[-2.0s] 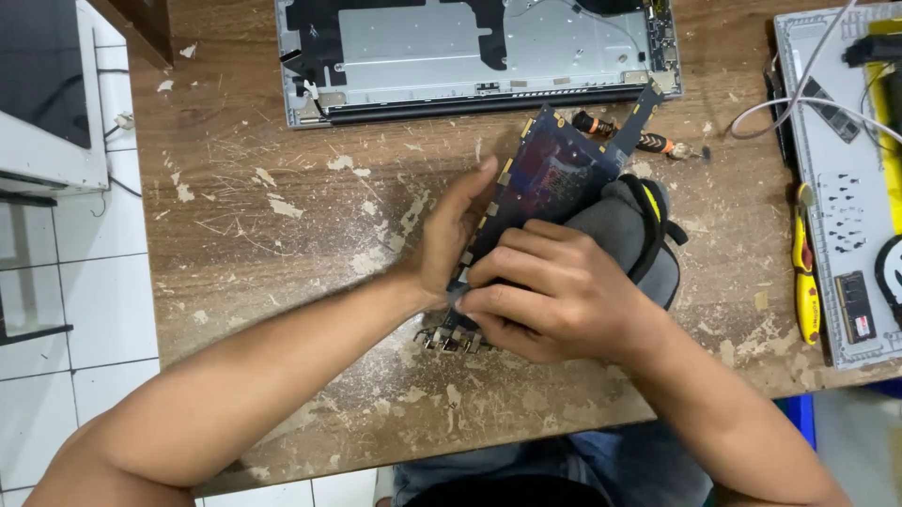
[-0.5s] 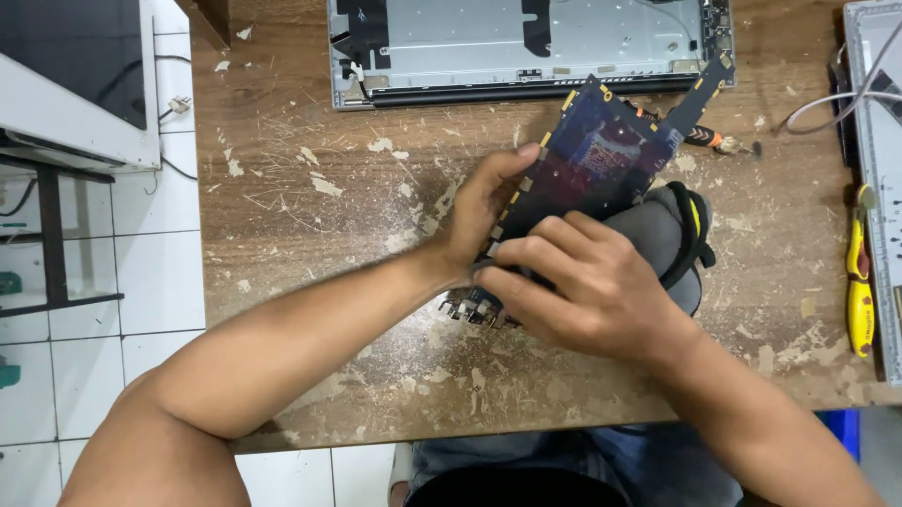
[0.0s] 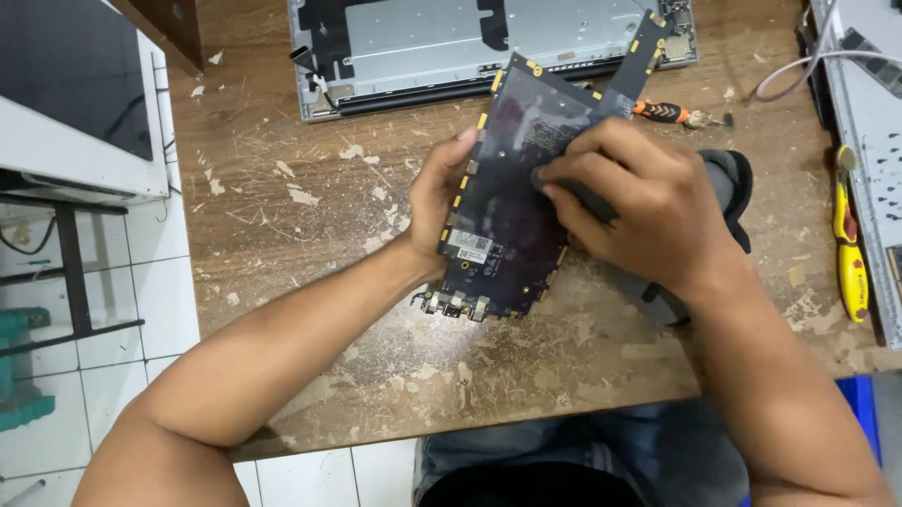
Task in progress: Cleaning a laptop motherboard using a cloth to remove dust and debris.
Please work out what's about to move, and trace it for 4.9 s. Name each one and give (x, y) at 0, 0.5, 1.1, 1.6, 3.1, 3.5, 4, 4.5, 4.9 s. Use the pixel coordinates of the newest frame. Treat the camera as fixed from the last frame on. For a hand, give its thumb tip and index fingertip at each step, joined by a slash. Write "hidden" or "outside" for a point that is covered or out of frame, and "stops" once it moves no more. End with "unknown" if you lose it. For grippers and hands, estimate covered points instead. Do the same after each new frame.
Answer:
black laptop motherboard: (524, 190) (528, 211) (512, 202) (521, 212) (530, 212) (526, 228) (532, 222) (535, 230) (539, 250)
gray cloth with black trim: (684, 232) (697, 218) (703, 242) (701, 215) (694, 248) (692, 236) (689, 245) stops
left hand: (468, 132)/(523, 142) (469, 171)/(529, 163) (449, 158)/(510, 143) (453, 167)/(522, 144) (483, 150)/(558, 158) (501, 173)/(570, 178) (499, 157)/(583, 176) (514, 162)/(589, 221) (535, 192)/(563, 196)
right hand: (549, 178)/(551, 177) (686, 90)/(691, 90) (633, 162)/(634, 156) (679, 122)/(677, 123) (612, 128)/(617, 131) (611, 146)/(616, 151) (616, 148)/(617, 149) (613, 153)/(616, 151) (601, 142)/(607, 140)

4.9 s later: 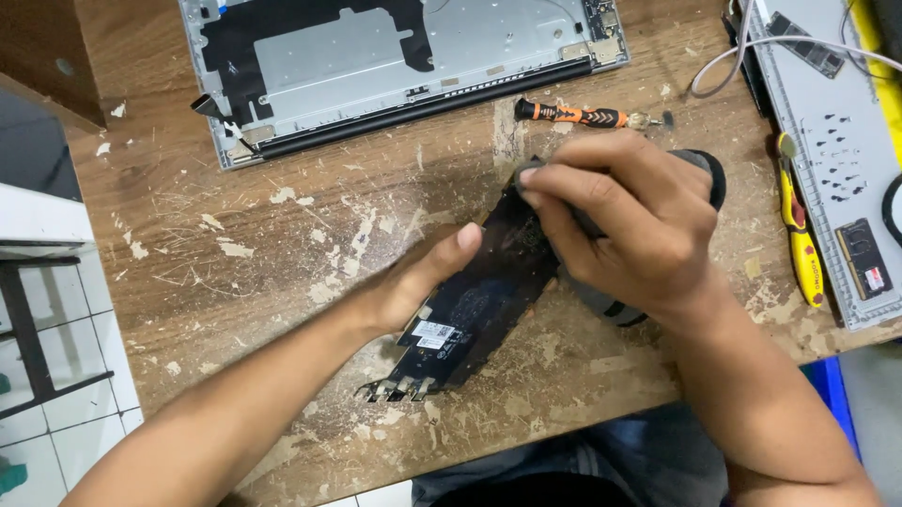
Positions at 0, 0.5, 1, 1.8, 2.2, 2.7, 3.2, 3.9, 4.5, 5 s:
black laptop motherboard: (486, 284) (476, 281) (470, 287) (475, 271) (480, 287) (489, 281) (490, 263) (488, 260) (489, 262) (490, 273)
gray cloth with black trim: (627, 282) (618, 289) (666, 209) (628, 290) (630, 296) (653, 288) (663, 279) stops
left hand: (466, 235)/(510, 217) (445, 219)/(466, 208) (438, 219)/(467, 217) (450, 197)/(513, 234) (450, 210)/(468, 288) (481, 221)/(493, 219) (495, 226)/(489, 187) (482, 209)/(481, 188) (484, 212)/(483, 192) (491, 222)/(491, 191)
right hand: (526, 177)/(531, 175) (526, 169)/(532, 166) (494, 215)/(488, 217) (524, 171)/(530, 166) (523, 197)/(518, 189) (558, 207)/(546, 195) (575, 187)/(591, 166) (569, 184)/(575, 163) (558, 177)/(559, 163) (560, 179)/(560, 167)

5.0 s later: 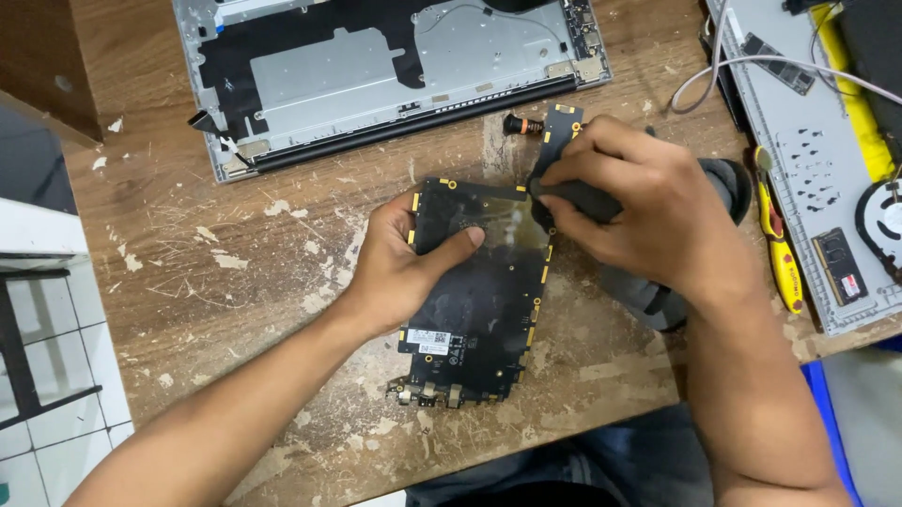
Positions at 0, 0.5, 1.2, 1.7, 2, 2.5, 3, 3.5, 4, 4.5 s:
black laptop motherboard: (481, 282) (481, 285) (478, 270) (476, 260) (476, 260) (475, 260) (477, 263) (474, 263) (470, 254) (467, 248)
gray cloth with black trim: (648, 286) (654, 289) (663, 291) (662, 292) (660, 292) (656, 292) (657, 291) (641, 289) (638, 285) (618, 283)
left hand: (481, 232)/(481, 202) (482, 235)/(481, 208) (462, 220)/(452, 215) (455, 209)/(441, 205) (456, 209)/(449, 195) (459, 215)/(452, 201) (466, 219)/(463, 192) (454, 214)/(443, 203) (443, 211)/(428, 189) (445, 213)/(432, 187)
right hand: (546, 191)/(547, 180) (554, 186)/(554, 174) (552, 227)/(547, 215) (556, 236)/(552, 228) (556, 228)/(555, 219) (552, 226)/(548, 214) (557, 201)/(558, 192) (539, 211)/(549, 202) (540, 213)/(553, 210) (542, 202)/(557, 200)

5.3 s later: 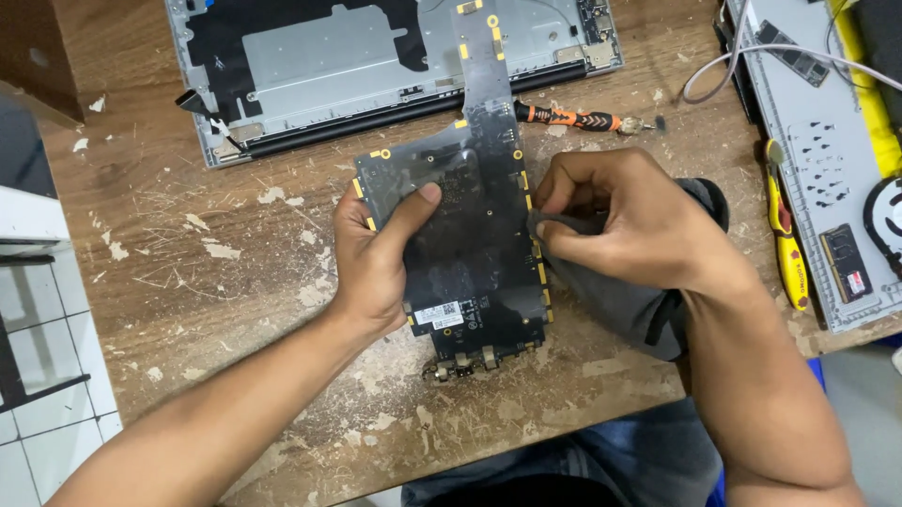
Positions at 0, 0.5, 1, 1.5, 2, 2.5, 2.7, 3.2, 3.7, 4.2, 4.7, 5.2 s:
black laptop motherboard: (462, 232) (463, 231) (460, 231) (460, 227) (465, 188) (459, 192) (459, 193) (459, 194) (445, 179) (457, 185) (446, 192) (434, 188)
left hand: (432, 190)/(420, 166) (441, 195)/(426, 185) (438, 193)/(421, 180) (431, 185)/(421, 171) (475, 247)/(471, 198) (474, 227)/(466, 185) (479, 231)/(473, 190) (475, 227)/(468, 190) (469, 207)/(456, 174) (485, 220)/(469, 182) (465, 214)/(453, 192) (464, 208)/(442, 190)
right hand: (545, 230)/(553, 232) (535, 207)/(548, 202) (544, 239)/(550, 236) (546, 236)/(553, 231) (551, 207)/(580, 196) (553, 225)/(581, 212) (549, 222)/(575, 213) (550, 222)/(574, 211) (556, 228)/(557, 229) (538, 217)/(534, 203) (543, 238)/(542, 224) (552, 245)/(554, 231)

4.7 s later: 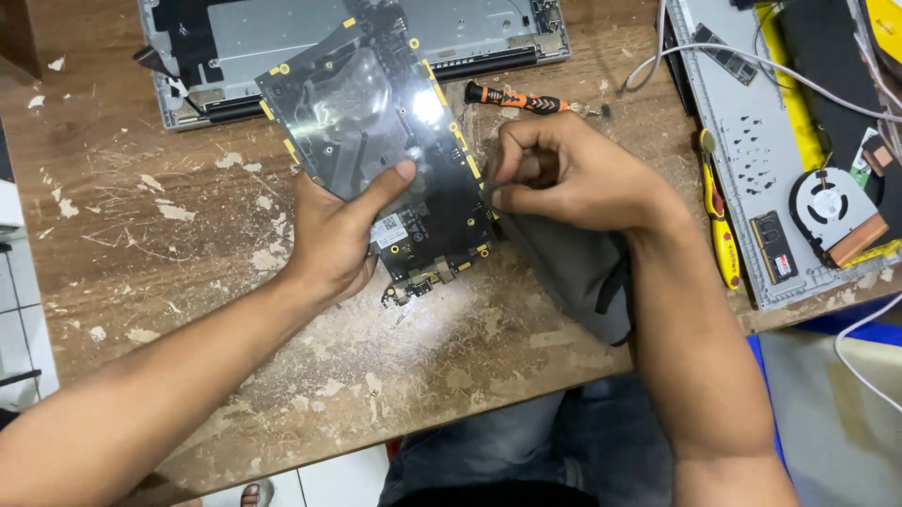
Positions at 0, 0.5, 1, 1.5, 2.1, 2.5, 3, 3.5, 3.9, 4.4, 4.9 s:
black laptop motherboard: (392, 148) (381, 145) (369, 134) (372, 136) (368, 131) (381, 135) (382, 146) (395, 137) (420, 146) (433, 164) (435, 148)
gray cloth with black trim: (575, 261) (576, 268) (579, 269) (569, 273) (575, 273) (588, 265) (577, 255) (582, 236) (617, 198) (608, 170) (614, 191)
left hand: (410, 170)/(399, 149) (410, 165)/(389, 147) (401, 147)/(387, 136) (392, 154)/(398, 158) (394, 148)/(388, 122) (404, 155)/(412, 164) (399, 170)/(402, 169) (428, 168)/(408, 179) (436, 192)/(426, 195) (415, 151)/(386, 208) (443, 155)/(439, 173)
right hand: (487, 201)/(486, 187) (497, 209)/(498, 195) (502, 223)/(498, 207) (480, 230)/(488, 222) (475, 221)/(476, 221) (516, 204)/(512, 195) (506, 182)/(507, 177) (492, 188)/(480, 166) (533, 165)/(527, 138) (463, 199)/(457, 186) (497, 145)/(491, 134)

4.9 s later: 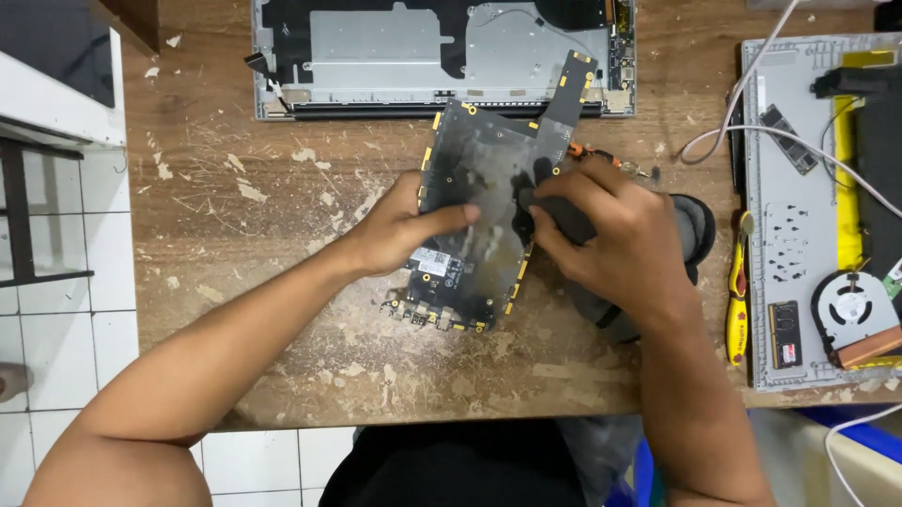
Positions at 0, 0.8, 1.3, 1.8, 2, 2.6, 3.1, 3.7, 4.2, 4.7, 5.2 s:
black laptop motherboard: (485, 208) (487, 214) (486, 212) (488, 210) (487, 208) (485, 207) (486, 211) (470, 221) (476, 232) (464, 242) (465, 251)
gray cloth with black trim: (634, 275) (620, 261) (624, 261) (624, 259) (623, 259) (624, 262) (626, 263) (618, 267) (621, 262) (613, 264) (605, 260)
left hand: (491, 217)/(484, 230) (464, 231)/(469, 247) (455, 230)/(466, 240) (462, 237)/(462, 245) (475, 232)/(469, 244) (472, 213)/(475, 235) (470, 216)/(471, 237) (474, 194)/(475, 214) (469, 209)/(468, 229) (472, 234)/(459, 252) (464, 248)/(457, 260)
right hand: (540, 206)/(537, 196) (519, 207)/(521, 192) (520, 212)/(524, 199) (518, 209)/(522, 196) (518, 212)/(522, 199) (519, 213)/(522, 196) (519, 212)/(522, 195) (514, 214)/(517, 201) (523, 202)/(530, 190) (508, 207)/(506, 202) (480, 227)/(477, 222)

